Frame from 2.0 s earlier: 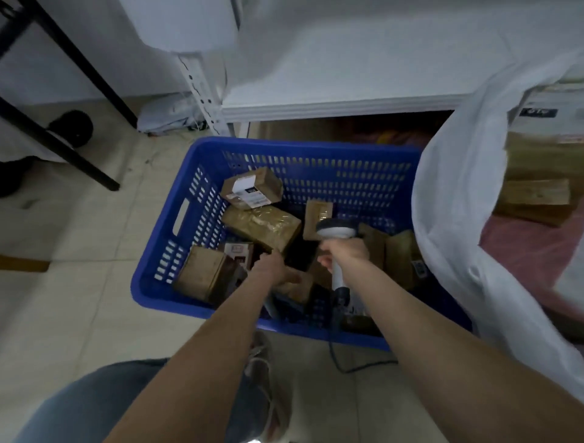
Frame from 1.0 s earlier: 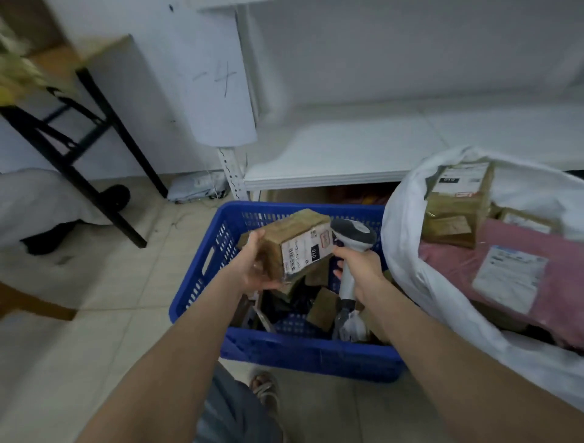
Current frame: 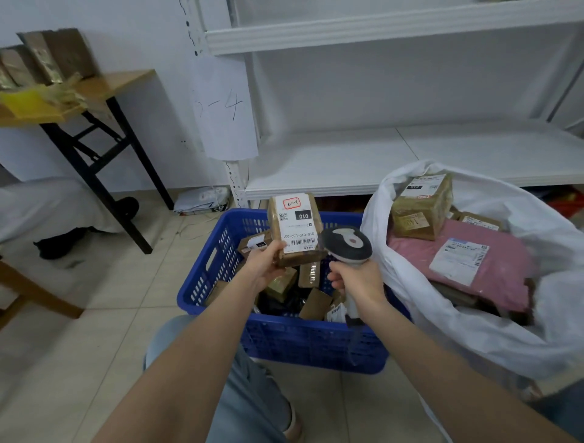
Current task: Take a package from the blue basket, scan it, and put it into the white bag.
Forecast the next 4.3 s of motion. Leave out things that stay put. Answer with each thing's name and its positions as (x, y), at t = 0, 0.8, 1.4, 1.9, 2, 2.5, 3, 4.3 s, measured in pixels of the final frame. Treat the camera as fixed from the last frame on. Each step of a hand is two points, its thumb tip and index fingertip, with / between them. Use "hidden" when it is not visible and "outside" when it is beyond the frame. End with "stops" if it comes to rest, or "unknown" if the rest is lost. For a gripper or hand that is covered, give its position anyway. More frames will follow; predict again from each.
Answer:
handheld barcode scanner: (348, 260) (352, 288) (424, 222) outside outside outside outside (353, 244)
small taped brown box with white label: (295, 227) (305, 227) (381, 165) (561, 215) (573, 216) (560, 230) (568, 244) (550, 256)
left hand: (286, 246)/(286, 248) (296, 247)/(288, 244) (350, 179)/(343, 178) (534, 193)/(495, 196) (552, 188)/(518, 205) (546, 207)/(509, 205) (547, 235)/(548, 222) (299, 256)/(300, 248)
right hand: (330, 268)/(329, 269) (335, 296)/(334, 299) (401, 223)/(400, 229) outside outside outside outside (336, 245)/(338, 251)

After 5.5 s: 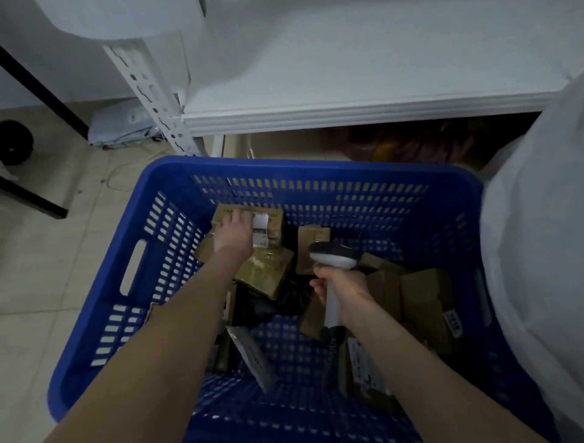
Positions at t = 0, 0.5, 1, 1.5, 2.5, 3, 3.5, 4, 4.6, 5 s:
handheld barcode scanner: (333, 274) (327, 269) (340, 274) (421, 295) hidden hidden hidden hidden hidden hidden
flat oblong cardboard box with 010 label: (250, 226) (265, 236) (270, 249) (278, 264) hidden hidden hidden hidden hidden outside
left hand: (248, 242)/(247, 214) (253, 239)/(241, 225) (258, 243)/(251, 243) (226, 244)/(217, 206) outside outside/(406, 365) outside/(420, 333) unknown
right hand: (313, 272)/(313, 278) (308, 262)/(309, 268) (321, 264)/(321, 269) (377, 269)/(378, 263) unknown

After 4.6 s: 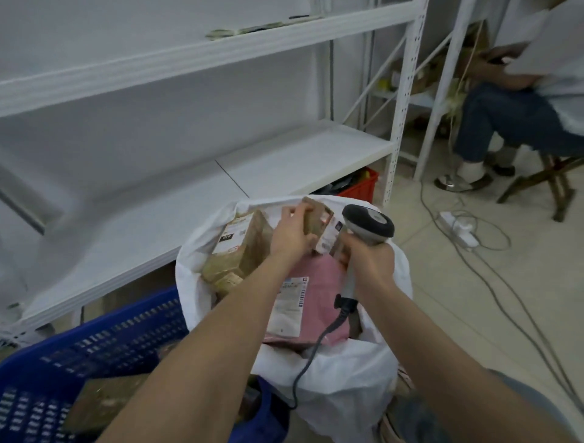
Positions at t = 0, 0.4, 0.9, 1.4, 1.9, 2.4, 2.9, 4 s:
handheld barcode scanner: (362, 241) (366, 249) (378, 244) (377, 249) (382, 248) (341, 262) (166, 362) (153, 370)
flat oblong cardboard box with 010 label: (321, 227) (332, 236) (338, 236) (332, 234) (343, 249) (340, 252) (336, 255) (336, 255)
left hand: (314, 236)/(309, 207) (320, 247)/(327, 226) (333, 250)/(324, 214) (337, 233)/(317, 218) (336, 242)/(346, 229) (272, 248)/(280, 227) (105, 367)/(115, 341) (136, 410)/(141, 421)
right hand: (342, 237)/(344, 240) (344, 244)/(349, 252) (357, 235)/(366, 246) (361, 252)/(370, 251) (367, 248)/(372, 250) (320, 272)/(324, 262) (151, 378)/(150, 384) (140, 379)/(150, 375)

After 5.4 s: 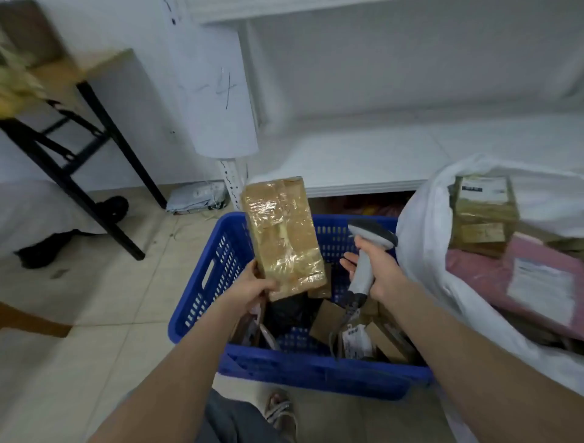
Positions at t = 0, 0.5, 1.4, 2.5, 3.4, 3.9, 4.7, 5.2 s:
handheld barcode scanner: (368, 254) (410, 270) (428, 292) (460, 371) outside outside (396, 315) (406, 327)
large box wrapped in yellowish tape: (284, 237) (339, 240) (351, 261) (350, 242) outside (574, 246) (579, 247) (579, 247)
small flat square cardboard box: hidden hidden (394, 348) (394, 348) (394, 348) (394, 348) (394, 348) (381, 311)
left hand: (279, 289)/(269, 263) (288, 274)/(287, 230) (328, 281)/(318, 257) (337, 275)/(316, 239) outside (545, 252)/(558, 242) (346, 305)/(343, 307) (372, 320)/(360, 322)
right hand: (352, 240)/(349, 246) (387, 240)/(371, 253) (401, 290)/(404, 285) (430, 381)/(440, 405) outside outside (378, 312)/(382, 319) (390, 323)/(395, 328)

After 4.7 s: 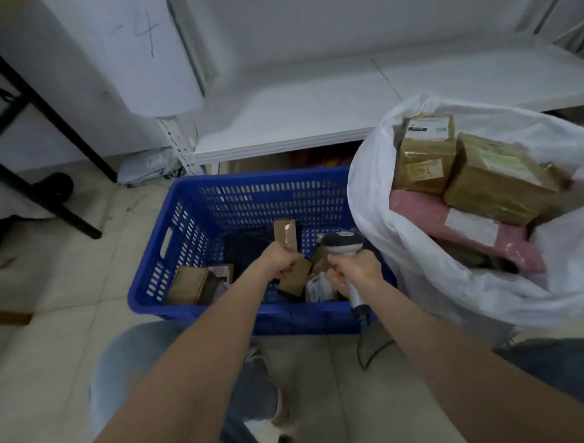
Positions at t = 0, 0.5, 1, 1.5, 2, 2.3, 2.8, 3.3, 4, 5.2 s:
handheld barcode scanner: (345, 258) (357, 268) (351, 271) (376, 292) (471, 234) outside outside outside outside (347, 255)
small flat square cardboard box: (321, 260) (331, 258) (293, 247) (317, 249) (386, 189) (508, 175) (546, 211) (518, 209) (543, 234) (543, 234)
left hand: (301, 255)/(299, 258) (330, 267)/(320, 271) (276, 260)/(270, 250) (295, 268)/(286, 254) (359, 207)/(351, 199) (484, 183)/(463, 161) (552, 213)/(547, 185) (543, 205)/(534, 182) (547, 223)/(561, 228) (326, 273)/(317, 266)
right hand: (328, 257)/(333, 263) (343, 266)/(348, 271) (330, 269)/(333, 277) (352, 295)/(353, 305) (435, 227)/(447, 232) (566, 211)/(577, 214) (581, 288)/outside outside outside (334, 255)/(338, 259)

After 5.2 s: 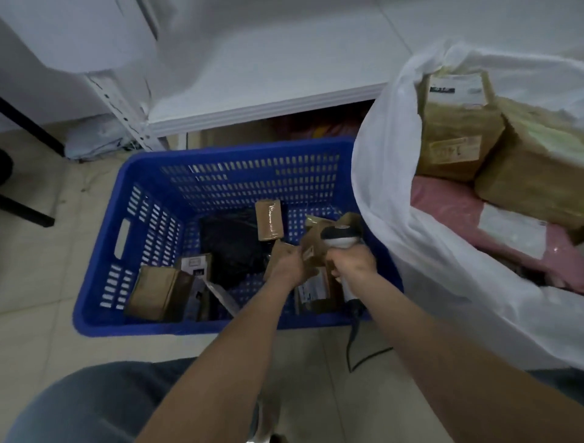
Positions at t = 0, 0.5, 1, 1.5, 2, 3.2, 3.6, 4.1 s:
handheld barcode scanner: (343, 253) (326, 257) (316, 244) (327, 247) (350, 254) (391, 260) (403, 260) (407, 252)
printed brown box with barcode label: (317, 288) (300, 287) (285, 267) (268, 246) (282, 252) (304, 250) (303, 247) (319, 283)
left hand: (318, 270)/(306, 260) (293, 264)/(289, 268) (268, 245)/(273, 254) (242, 238)/(255, 246) (249, 230)/(280, 245) (266, 231)/(271, 227) (280, 252)/(263, 226) (273, 253)/(282, 244)
right hand: (327, 254)/(331, 258) (307, 257)/(318, 261) (298, 240)/(299, 245) (280, 253)/(307, 236) (295, 278)/(321, 253) (350, 281)/(358, 272) (344, 262)/(363, 260) (365, 270)/(375, 270)

